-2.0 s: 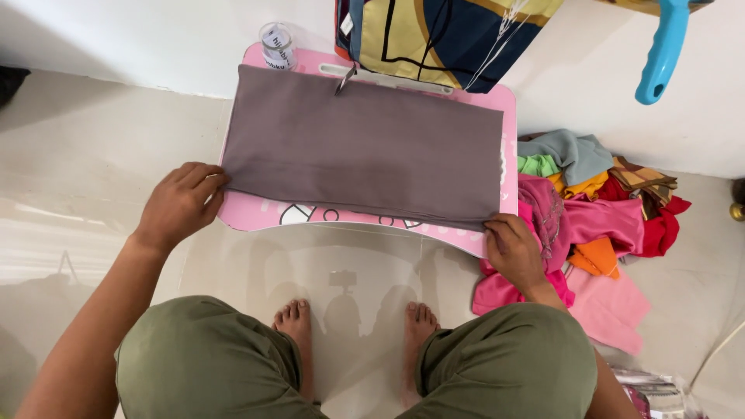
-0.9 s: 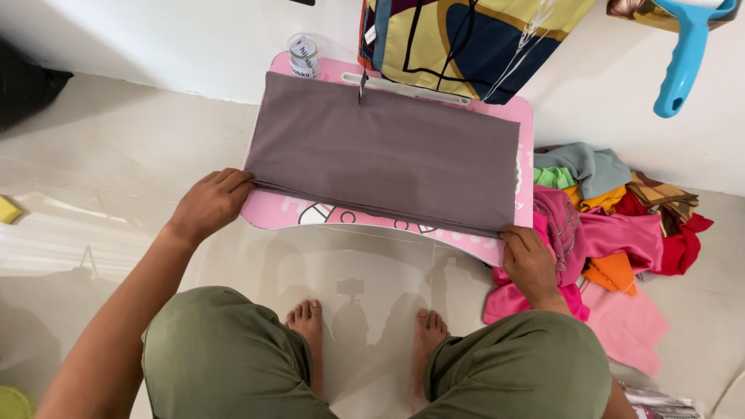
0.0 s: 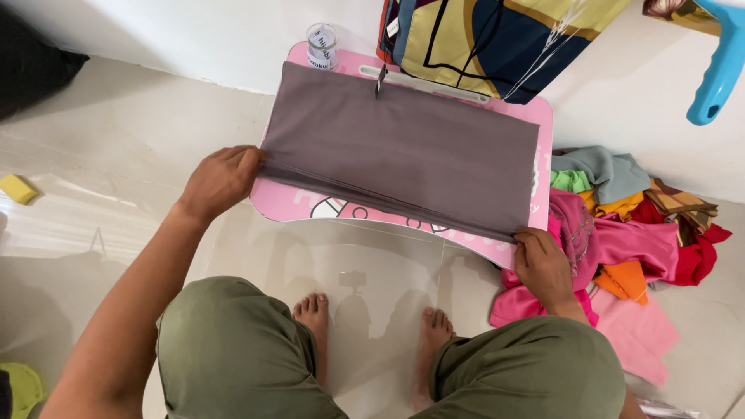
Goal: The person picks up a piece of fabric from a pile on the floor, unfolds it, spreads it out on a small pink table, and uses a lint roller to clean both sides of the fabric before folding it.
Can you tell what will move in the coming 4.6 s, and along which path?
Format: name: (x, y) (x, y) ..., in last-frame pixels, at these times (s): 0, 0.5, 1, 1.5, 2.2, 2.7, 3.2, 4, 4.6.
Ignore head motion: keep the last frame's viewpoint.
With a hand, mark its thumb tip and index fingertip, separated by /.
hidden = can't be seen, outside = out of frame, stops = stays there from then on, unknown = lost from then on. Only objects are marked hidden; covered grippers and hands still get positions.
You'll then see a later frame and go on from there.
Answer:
mauve-grey fabric: (400, 150) (398, 151) (400, 148) (400, 148) (402, 148) (402, 146) (400, 150) (390, 183) (419, 221)
left hand: (255, 161)/(252, 163) (255, 179)/(256, 179) (261, 160)/(263, 156) (265, 152)/(260, 139) (263, 170)/(263, 171) (271, 185)/(274, 169) (263, 185)/(266, 183) (261, 216)/(264, 218) (146, 121)/(147, 84)
right hand: (522, 241)/(516, 240) (522, 244)/(511, 243) (519, 243)/(514, 240) (538, 233)/(533, 221) (532, 239)/(523, 242) (517, 241)/(518, 237) (519, 241)/(521, 245) (506, 271)/(507, 268) (744, 218)/(739, 195)

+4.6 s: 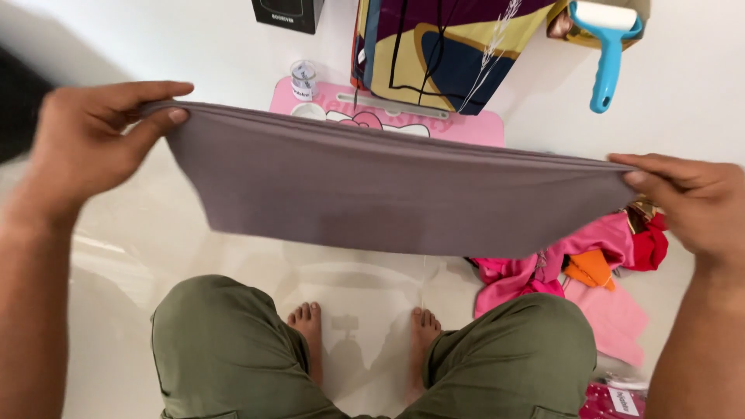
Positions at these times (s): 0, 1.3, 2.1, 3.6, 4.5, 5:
mauve-grey fabric: (390, 186) (379, 183) (378, 191) (377, 167) stops
blue lint roller: (609, 49) (609, 49) (609, 49) (609, 49) (523, 131) (304, 183)
left hand: (179, 116)/(181, 89) (247, 87)/(251, 81) (300, 137)/(302, 120) (278, 188)/(265, 159) (265, 186)/(249, 179) (261, 194)/(246, 187)
right hand: (632, 169)/(625, 153) (530, 144)/(529, 135) (489, 151)/(487, 145) (543, 174)/(546, 167) (548, 149)/(554, 133) (328, 195)/(327, 179)

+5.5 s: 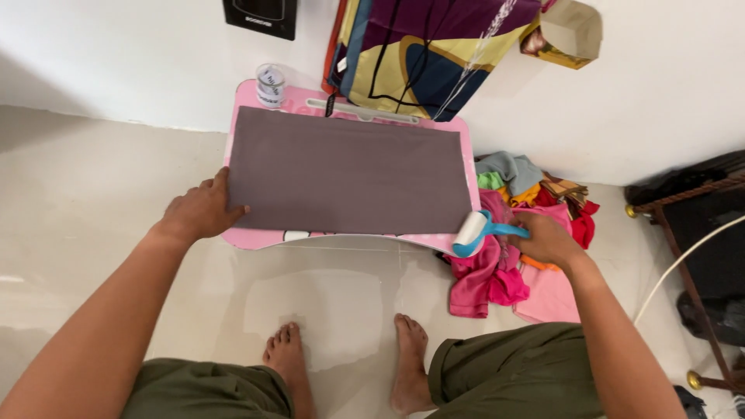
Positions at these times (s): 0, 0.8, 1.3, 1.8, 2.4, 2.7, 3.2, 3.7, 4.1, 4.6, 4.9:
blue lint roller: (487, 230) (440, 154) (394, 124) (355, 146) (313, 164) (297, 132) (260, 117) (304, 186) (472, 215) (448, 137) (435, 144)
left hand: (244, 211)/(223, 176) (244, 215)/(237, 190) (242, 217)/(232, 182) (236, 218)/(230, 188) (236, 214)/(229, 191) (235, 214)/(220, 189) (234, 213)/(213, 199) (230, 217)/(205, 210) (231, 218)/(215, 187) (242, 221)/(234, 177) (240, 218)/(233, 174)
right hand: (502, 240)/(504, 229) (444, 169)/(454, 154) (393, 144)/(400, 130) (354, 161)/(359, 149) (311, 183)/(318, 165) (291, 157)/(301, 137) (265, 138)/(269, 117) (327, 190)/(315, 172) (491, 232)/(486, 215) (461, 151)/(470, 136) (453, 151)/(453, 138)

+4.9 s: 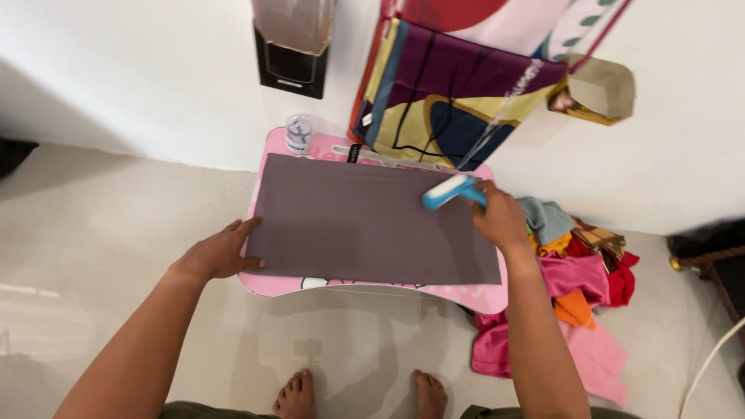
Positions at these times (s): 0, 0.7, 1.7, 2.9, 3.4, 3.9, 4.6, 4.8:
blue lint roller: (458, 192) (460, 200) (485, 220) (501, 283) (434, 176) (389, 237) (439, 291) (491, 281)
left hand: (259, 264)/(256, 219) (258, 263)/(253, 221) (257, 263)/(238, 218) (252, 255)/(267, 228) (264, 264)/(271, 232) (265, 258)/(266, 232) (265, 250)/(253, 244) (267, 251)/(261, 236)
right hand: (475, 203)/(476, 189) (485, 203)/(475, 190) (512, 227)/(505, 211) (522, 301)/(520, 281) (437, 192)/(445, 179) (393, 258)/(397, 246) (456, 315)/(459, 300) (493, 302)/(502, 287)

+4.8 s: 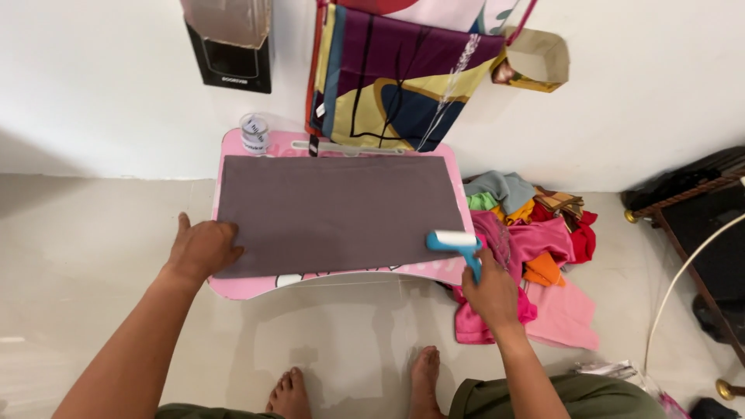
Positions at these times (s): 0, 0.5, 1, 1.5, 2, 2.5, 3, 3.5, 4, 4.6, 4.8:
mauve-grey fabric: (340, 214) (335, 216) (336, 211) (335, 215) (339, 217) (346, 218) (340, 223) (339, 222) (340, 225) (351, 258) (364, 290)
blue lint roller: (460, 248) (440, 159) (510, 176) (583, 66) (544, 92) (549, 88) stops
left hand: (238, 251)/(230, 237) (235, 253)/(231, 230) (237, 247)/(232, 223) (237, 250)/(230, 225) (239, 252)/(213, 245) (245, 262)/(212, 268) (226, 275)/(214, 301) (218, 282)/(201, 273) (215, 302)/(233, 283) (203, 330)/(211, 319) (162, 313)/(176, 310)
right hand: (465, 268)/(472, 253) (437, 181)/(447, 165) (513, 195)/(525, 188) (571, 107)/(591, 92) (529, 128)/(566, 108) (441, 244)/(465, 227) (298, 304)/(305, 268) (305, 298)/(314, 260) (437, 283)/(437, 247) (481, 288)/(469, 278) (528, 261)/(516, 251)

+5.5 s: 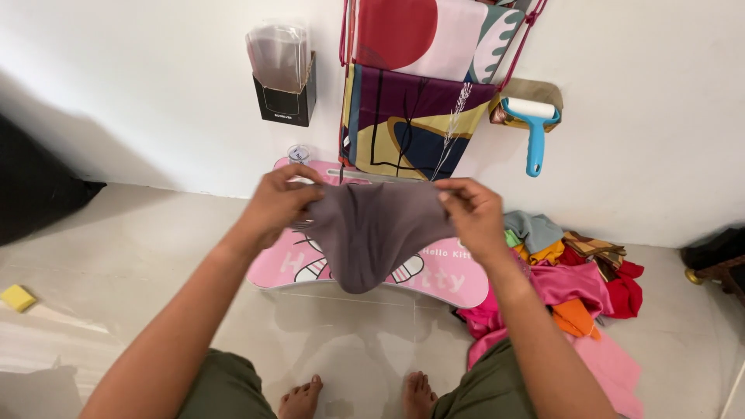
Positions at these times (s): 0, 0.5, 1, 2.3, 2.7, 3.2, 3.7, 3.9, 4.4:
mauve-grey fabric: (370, 227) (390, 262) (389, 256) (410, 246) (398, 229) (388, 230) stops
left hand: (322, 195)/(319, 183) (397, 180)/(403, 195) (393, 230)/(398, 215) (344, 207)/(332, 206) (349, 175)/(341, 158) (361, 225)/(355, 210) (347, 267)/(342, 257) (351, 255)/(343, 251) (343, 261)/(342, 251)
right hand: (444, 194)/(437, 182) (387, 219)/(400, 199) (415, 205)/(412, 203) (514, 200)/(512, 195) (457, 184)/(467, 177) (412, 231)/(422, 214) (407, 232)/(416, 215) stops

